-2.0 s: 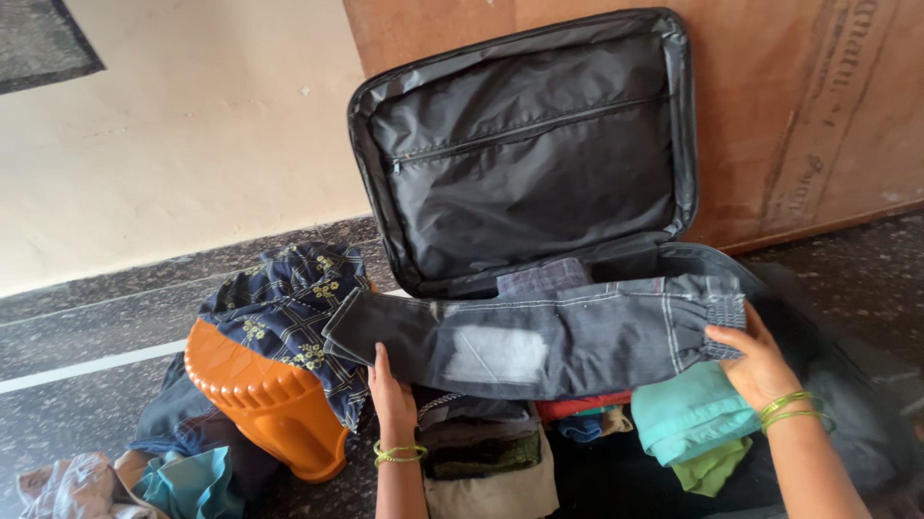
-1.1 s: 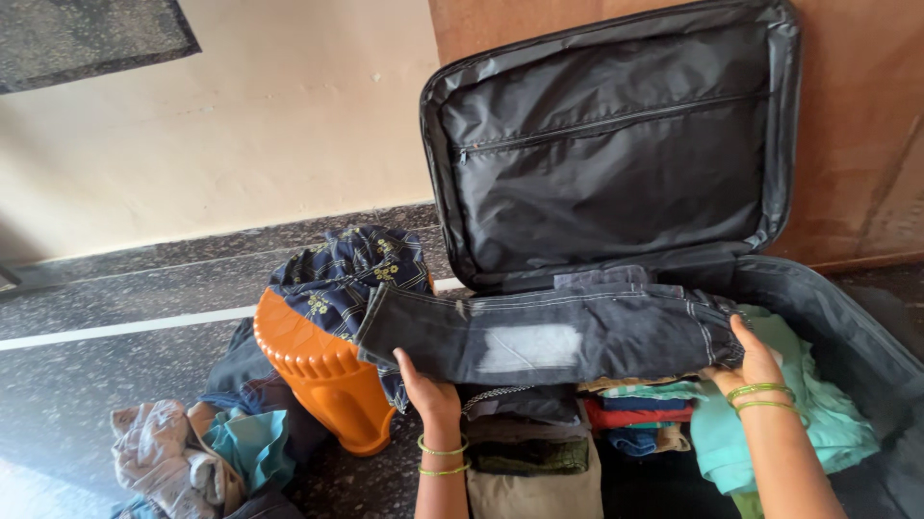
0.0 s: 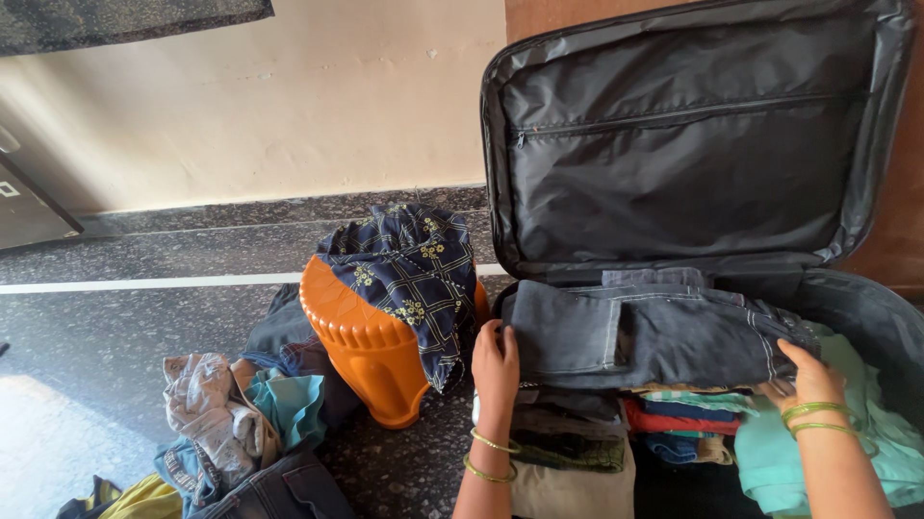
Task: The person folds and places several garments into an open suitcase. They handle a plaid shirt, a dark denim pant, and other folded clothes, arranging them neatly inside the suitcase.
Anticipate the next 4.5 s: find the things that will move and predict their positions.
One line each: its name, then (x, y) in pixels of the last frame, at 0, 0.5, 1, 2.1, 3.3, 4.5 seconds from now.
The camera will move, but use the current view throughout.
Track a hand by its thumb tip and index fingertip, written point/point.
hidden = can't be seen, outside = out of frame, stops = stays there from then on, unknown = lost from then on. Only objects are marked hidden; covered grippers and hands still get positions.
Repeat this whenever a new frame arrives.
dark grey jeans with faded patch: (650, 337) (633, 341) (647, 337) (630, 346) stops
left hand: (508, 327)/(497, 321) (525, 337)/(505, 320) (521, 334)/(500, 316) (520, 341)/(523, 325) stops
right hand: (780, 343)/(794, 348) (646, 336)/(651, 306) (519, 337)/(520, 314) (606, 336)/(627, 300) (647, 342)/(655, 310) (678, 335)/(695, 312)

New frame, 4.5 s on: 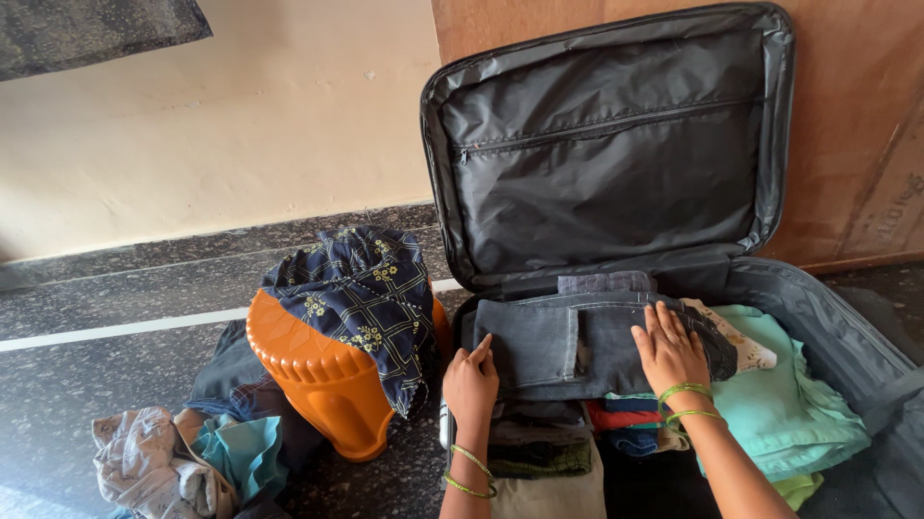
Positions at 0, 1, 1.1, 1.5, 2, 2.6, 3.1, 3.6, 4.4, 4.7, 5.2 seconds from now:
dark grey jeans with faded patch: (599, 346) (594, 343) (593, 343) (593, 342) (600, 335) (608, 331) (613, 335) (613, 332) (604, 333) (605, 332) (632, 319)
left hand: (487, 350)/(488, 335) (487, 350)/(488, 334) (487, 350)/(488, 335) (487, 349)/(488, 334) (485, 349)/(486, 333) (486, 336)/(469, 316) (542, 363)/(521, 357) (577, 345)/(568, 337) (542, 344)/(562, 335) (570, 348)/(556, 336) (618, 354)/(594, 302)
right hand: (637, 328)/(650, 305) (691, 331)/(717, 325) (692, 331)/(717, 326) (696, 324)/(728, 313) (573, 369)/(567, 328) (574, 377)/(571, 341) (582, 369)/(578, 336) (585, 364)/(581, 333) (597, 375)/(601, 329) (588, 390)/(593, 334) (603, 395)/(599, 347)

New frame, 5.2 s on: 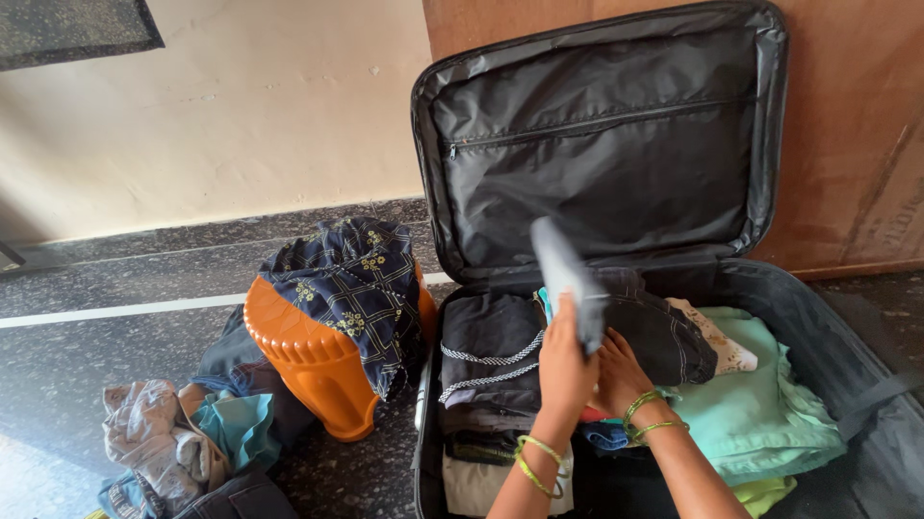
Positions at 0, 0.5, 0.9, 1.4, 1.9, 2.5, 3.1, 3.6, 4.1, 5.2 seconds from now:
dark grey jeans with faded patch: (606, 314) (627, 323) (635, 315) (642, 312) (645, 307) (749, 279) (722, 284) (686, 289) (704, 315) (714, 327)
left hand: (588, 347)/(566, 296) (611, 364)/(563, 310) (606, 361)/(581, 325) (620, 383)/(597, 328) (614, 393)/(618, 337) (625, 365)/(630, 349) (616, 356)/(663, 363) (564, 346)/(575, 324) (562, 345)/(562, 321) (538, 345)/(539, 315)
right hand: (578, 387)/(577, 341) (587, 390)/(591, 364) (635, 327)/(616, 329) (681, 309)/(643, 305) (642, 319)/(647, 311) (814, 307)/(798, 265) (822, 312)/(787, 273) (803, 311)/(783, 273) (920, 367)/(827, 317) (859, 313)/(812, 287)

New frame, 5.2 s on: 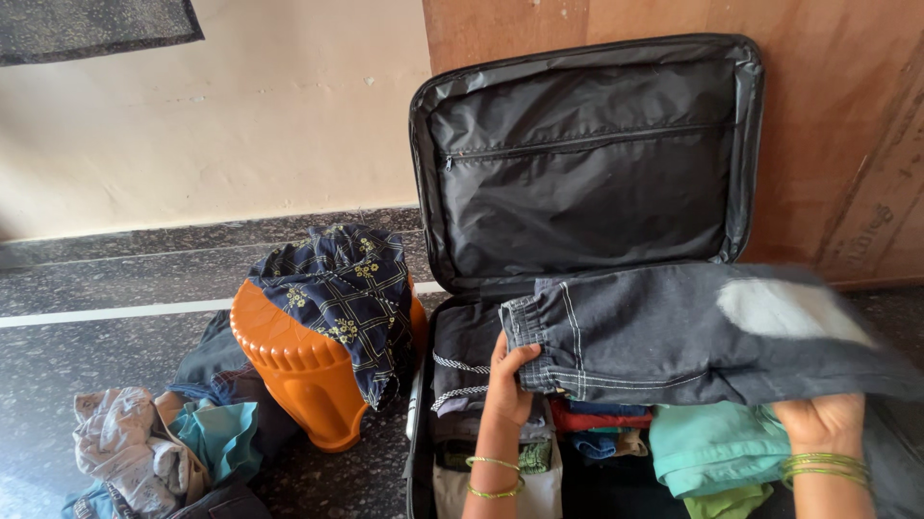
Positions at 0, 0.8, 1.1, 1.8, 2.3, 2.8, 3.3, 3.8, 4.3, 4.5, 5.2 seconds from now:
dark grey jeans with faded patch: (700, 334) (645, 343) (647, 346) (642, 356) (638, 359) (634, 359) (627, 356) (630, 359) (566, 355) (563, 354) (555, 363)
left hand: (533, 350)/(534, 321) (439, 310)/(443, 298) (442, 331)/(441, 323) (538, 368)/(531, 340) (575, 399)/(586, 380) (580, 410)/(575, 392) (731, 415)/(701, 352) (701, 335)/(689, 344) (679, 323)/(670, 325) (632, 323)/(624, 312) (572, 349)/(555, 333)
right hand: (832, 323)/(790, 298) (852, 345)/(838, 316) (854, 345)/(840, 316) (830, 357)/(827, 338) (835, 362)/(829, 354) (834, 359)/(830, 355) (831, 354)/(836, 354) (821, 343)/(842, 341) (673, 376)/(704, 355) (717, 347)/(729, 330) (671, 349)/(664, 351)

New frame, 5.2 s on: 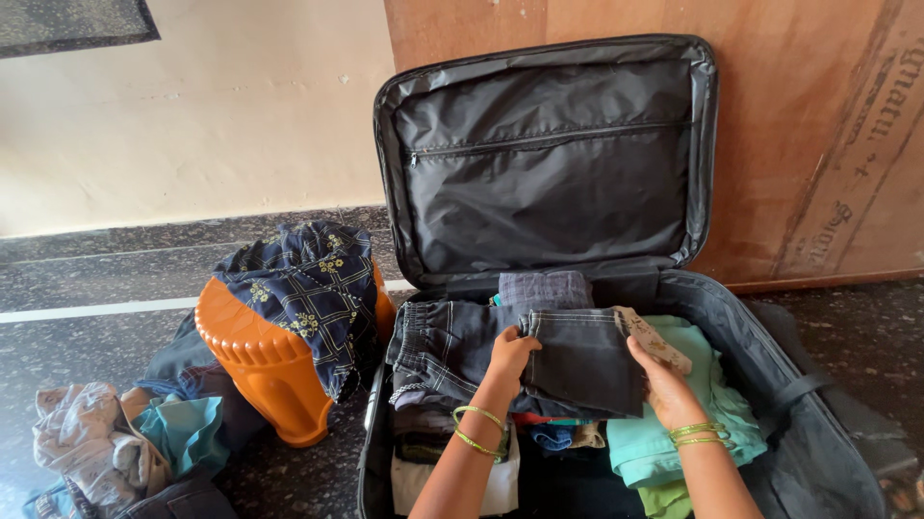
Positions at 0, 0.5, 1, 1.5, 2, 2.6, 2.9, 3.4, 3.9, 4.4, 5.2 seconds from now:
dark grey jeans with faded patch: (523, 356) (533, 354) (528, 354) (528, 355) (531, 353) (529, 352) (532, 349) (475, 337) (460, 322) (460, 330) (463, 335)
left hand: (538, 343)/(524, 327) (550, 357)/(515, 321) (648, 369)/(639, 328) (630, 364)/(599, 313) (542, 355)/(537, 321) (561, 372)/(556, 331) (555, 365)/(550, 330) (500, 342)/(515, 324) (455, 352)/(476, 333) (455, 354)/(480, 342) (445, 345)/(477, 332)
right hand: (631, 342)/(627, 344) (629, 344)/(626, 343) (646, 338)/(637, 332) (635, 347)/(632, 342) (633, 345)/(632, 339) (633, 345)/(634, 340) (629, 337)/(635, 322) (496, 308)/(512, 296) (431, 352)/(424, 340) (438, 377)/(421, 337) (511, 331)/(512, 322)

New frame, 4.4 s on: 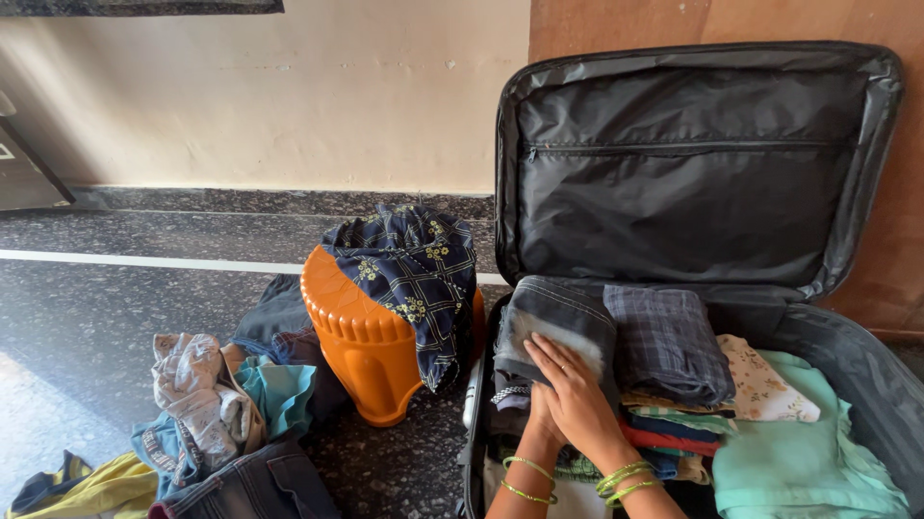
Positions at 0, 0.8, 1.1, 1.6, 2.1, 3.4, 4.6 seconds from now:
dark grey jeans with faded patch: (557, 334) (554, 339) (553, 338) (561, 343) (559, 344) (596, 326) (552, 353)
left hand: (541, 357)/(567, 348) (536, 348)/(568, 338) (534, 347)/(566, 339) (575, 381)/(578, 369) (572, 373)/(571, 358) (561, 340)/(566, 338) (524, 347)/(537, 345)
right hand: (542, 383)/(529, 338) (621, 345)/(622, 335) (612, 354)/(606, 347) (609, 347)/(591, 350) (607, 352)/(592, 351) (643, 355)/(626, 344) (605, 355)/(603, 365)

